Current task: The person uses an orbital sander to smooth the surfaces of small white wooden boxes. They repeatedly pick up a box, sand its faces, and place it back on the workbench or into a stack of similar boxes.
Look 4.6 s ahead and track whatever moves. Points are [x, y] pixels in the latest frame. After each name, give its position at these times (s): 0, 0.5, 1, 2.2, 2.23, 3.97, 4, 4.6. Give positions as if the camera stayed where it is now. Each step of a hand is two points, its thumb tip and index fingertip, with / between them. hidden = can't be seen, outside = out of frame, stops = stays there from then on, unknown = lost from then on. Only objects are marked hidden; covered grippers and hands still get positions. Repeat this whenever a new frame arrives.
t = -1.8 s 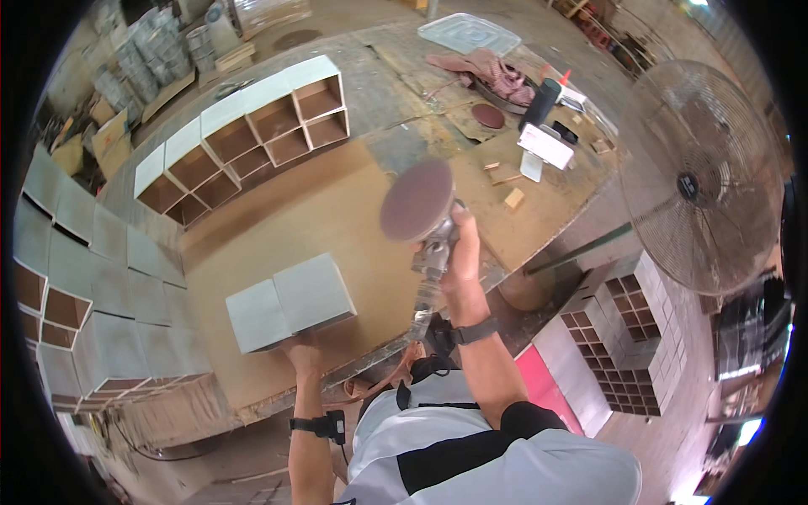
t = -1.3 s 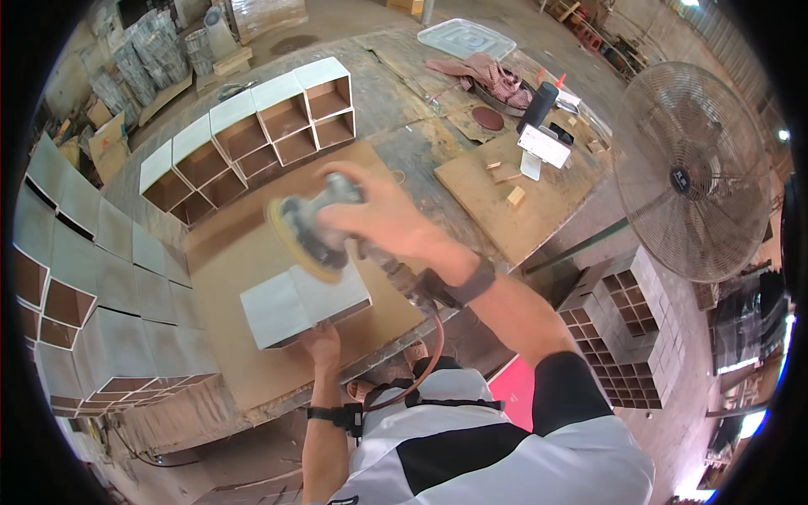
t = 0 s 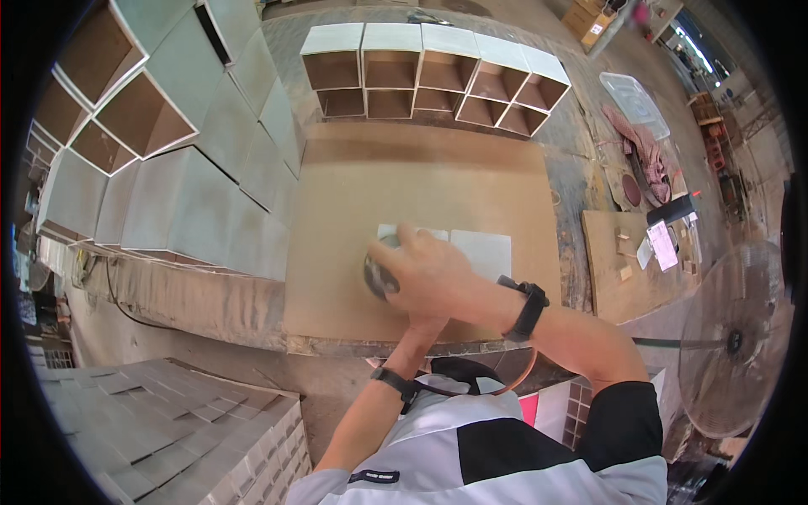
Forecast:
pneumatic orbital sander: [386, 268] [500, 229] [480, 261] [600, 262] [595, 257] [484, 249] [478, 265] [529, 228]
pair of white wooden boxes: [449, 259] [442, 263] [433, 261] [431, 262] [431, 263] [437, 263] [435, 262] [430, 259]
left hand: [451, 289]/[445, 265] [445, 293]/[440, 267] [443, 288]/[435, 268] [410, 294]/[430, 293] [409, 296]/[417, 292] [437, 292]/[434, 274] [439, 290]/[435, 274] [424, 287]/[426, 273]
right hand: [396, 273]/[385, 238] [498, 244]/[501, 210] [486, 280]/[484, 242] [603, 268]/[620, 244] [598, 264]/[616, 237] [475, 281]/[475, 246] [479, 283]/[478, 246] [526, 232]/[533, 203]

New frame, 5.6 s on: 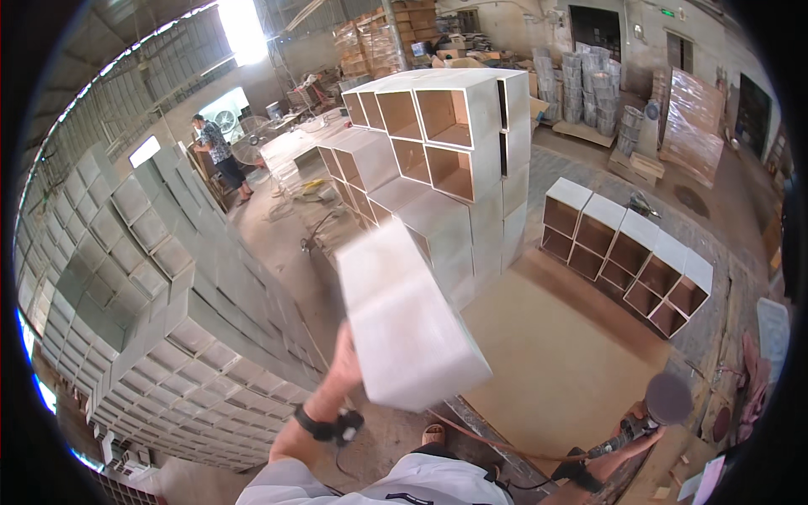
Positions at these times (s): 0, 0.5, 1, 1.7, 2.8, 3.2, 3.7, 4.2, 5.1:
pneumatic orbital sander: [662, 407] [653, 418] [661, 430] [659, 454] [660, 439] [623, 385] [513, 367] [561, 341] [593, 391]
pair of white wooden boxes: [407, 316] [386, 179] [401, 182] [415, 186] stops
small white wooden box: [566, 206] [566, 206] [566, 206] [566, 206] [513, 357] [522, 376] [532, 362] [531, 383] [526, 387]
small white wooden box: [600, 223] [600, 223] [600, 223] [600, 223] [554, 389] [563, 407] [585, 408] [569, 418] [562, 420]
left hand: [389, 339]/[391, 319] [377, 190]/[381, 188] [389, 193]/[390, 192] [570, 279]/[568, 258] [520, 395]/[520, 391] [525, 420]/[536, 401] [550, 423]/[550, 394] [538, 425]/[549, 408] [528, 430]/[539, 408]
right hand: [665, 417]/[662, 400] [659, 434]/[656, 415] [662, 445]/[659, 429] [664, 469]/[659, 453] [681, 444]/[678, 431] [627, 387]/[648, 357] [516, 378]/[527, 350] [552, 350]/[566, 328] [584, 395]/[603, 377]

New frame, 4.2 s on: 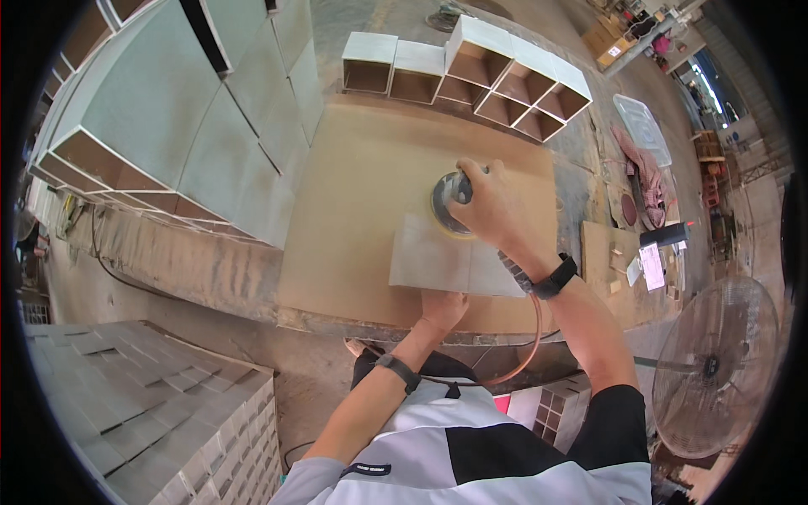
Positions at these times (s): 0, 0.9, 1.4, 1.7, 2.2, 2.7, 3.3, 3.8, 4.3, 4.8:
pneumatic orbital sander: [454, 202] [521, 242] [584, 249] [585, 296] [604, 278] [574, 238] [610, 300] [606, 304] [608, 306] [601, 303]
small white wooden box: [429, 255] [422, 257] [412, 250] [402, 237] [416, 238] [423, 238] [414, 224] [402, 229] stops
small white wooden box: [496, 271] [485, 272] [481, 260] [473, 253] [478, 271] [485, 273] [481, 272] [481, 272] [473, 254] [464, 247]
left hand: [464, 291]/[465, 269] [454, 298]/[450, 271] [449, 287]/[438, 267] [448, 279]/[436, 263] [431, 269]/[447, 265] [461, 295]/[438, 265] [376, 232]/[389, 220] [457, 297]/[459, 294] [491, 302]/[486, 292] [485, 295]/[477, 286]
right hand: [449, 219]/[452, 183] [513, 251]/[523, 222] [589, 252]/[608, 234] [594, 302]/[602, 295] [610, 279]/[625, 260] [577, 247]/[597, 209] [617, 306]/[631, 289] [614, 311]/[629, 293] [617, 316]/[633, 297] [607, 314]/[622, 291]

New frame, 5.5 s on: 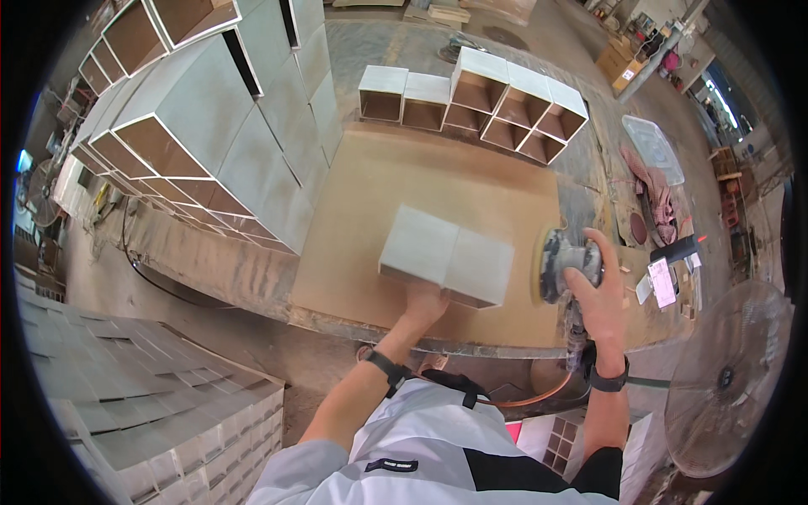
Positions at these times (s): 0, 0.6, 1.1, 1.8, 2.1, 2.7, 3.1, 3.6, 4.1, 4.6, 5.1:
pneumatic orbital sander: [568, 265] [413, 239] [412, 231] [512, 190] [481, 294] [489, 265] [562, 251] [587, 310] [582, 269] [413, 268] [429, 219]
small white wooden box: [418, 246] [408, 269] [411, 271] [428, 260] [425, 260] [423, 260] [414, 254] [417, 221] [417, 251] [415, 231] [423, 264]
small white wooden box: [478, 269] [500, 272] [488, 290] [487, 284] [488, 266] [468, 293] [476, 278] [474, 266] [476, 285] [497, 271] [481, 299]
left hand: [448, 290]/[444, 269] [454, 302]/[454, 275] [453, 299]/[453, 272] [450, 299]/[454, 273] [455, 292]/[456, 269] [449, 294]/[453, 271] [442, 294]/[442, 280] [440, 277]/[444, 265] [418, 303]/[405, 294] [456, 287]/[451, 266] [450, 302]/[452, 284]
right hand: [570, 273]/[585, 236] [419, 252]/[413, 213] [418, 241]/[415, 211] [517, 203]/[524, 156] [483, 309]/[482, 270] [486, 275]/[491, 242] [564, 249]/[579, 226] [590, 315]/[605, 301] [586, 278]/[603, 248] [424, 280]/[415, 248] [431, 227]/[431, 199]

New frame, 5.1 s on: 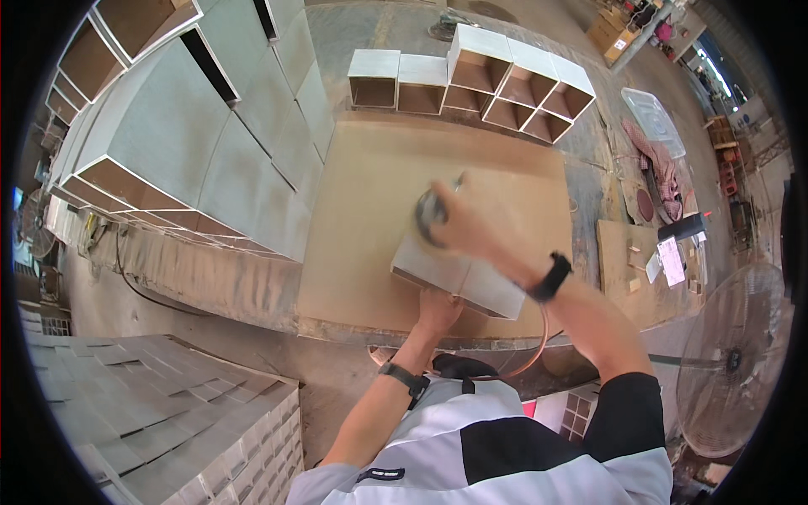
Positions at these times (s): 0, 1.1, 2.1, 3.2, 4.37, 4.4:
pneumatic orbital sander: [436, 216] [498, 272] [613, 264] [574, 306] [608, 302] [608, 304]
small white wooden box: [429, 259] [425, 252] [310, 270] [45, 138] hidden hidden
small white wooden box: [492, 289] [470, 281] [419, 338] [62, 120] hidden hidden
left hand: [460, 295]/[461, 277] [455, 290]/[457, 272] [372, 360]/[368, 342] [43, 157]/[44, 154] [496, 116]/[469, 82] [499, 108]/[470, 75]
right hand: [438, 225]/[435, 194] [504, 283]/[506, 253] [628, 271]/[611, 251] [599, 317]/[569, 303] [628, 314]/[615, 303] [628, 315]/[614, 305]

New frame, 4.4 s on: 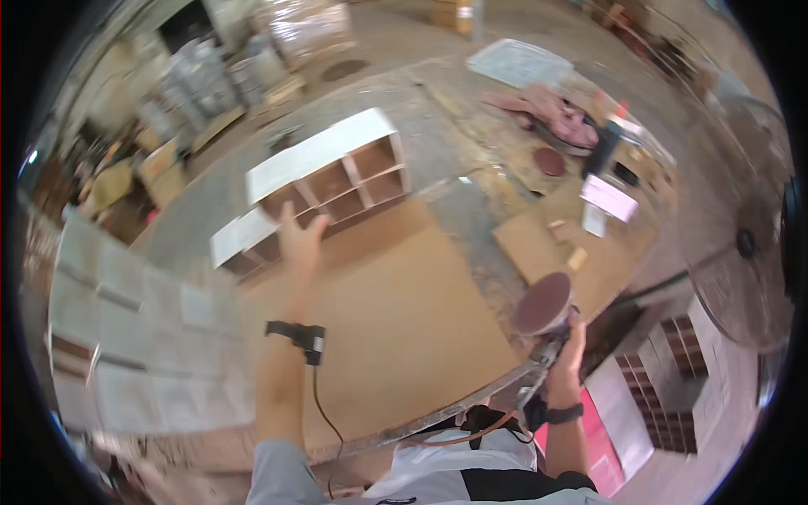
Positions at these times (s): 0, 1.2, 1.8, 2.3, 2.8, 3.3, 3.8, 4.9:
pneumatic orbital sander: [548, 316] [537, 296] [354, 366] [317, 339] [313, 383] [380, 373] [382, 338] [495, 317]
pair of white wooden boxes: [300, 179] [367, 363] [377, 357] [373, 365] [393, 352] [368, 369] [381, 360] [372, 364]
left hand: [323, 217]/[288, 202] [388, 370]/[375, 363] [414, 372]/[399, 354] [407, 373]/[385, 353] [405, 368]/[392, 355] [401, 370]/[384, 356] [409, 381]/[396, 363] [356, 374]/[362, 361]
right hand: [575, 314]/[558, 310] [561, 279]/[543, 270] [361, 370]/[343, 336] [322, 361]/[307, 333] [322, 383]/[304, 359] [386, 366]/[370, 337] [389, 355]/[376, 330] [494, 323]/[512, 285]

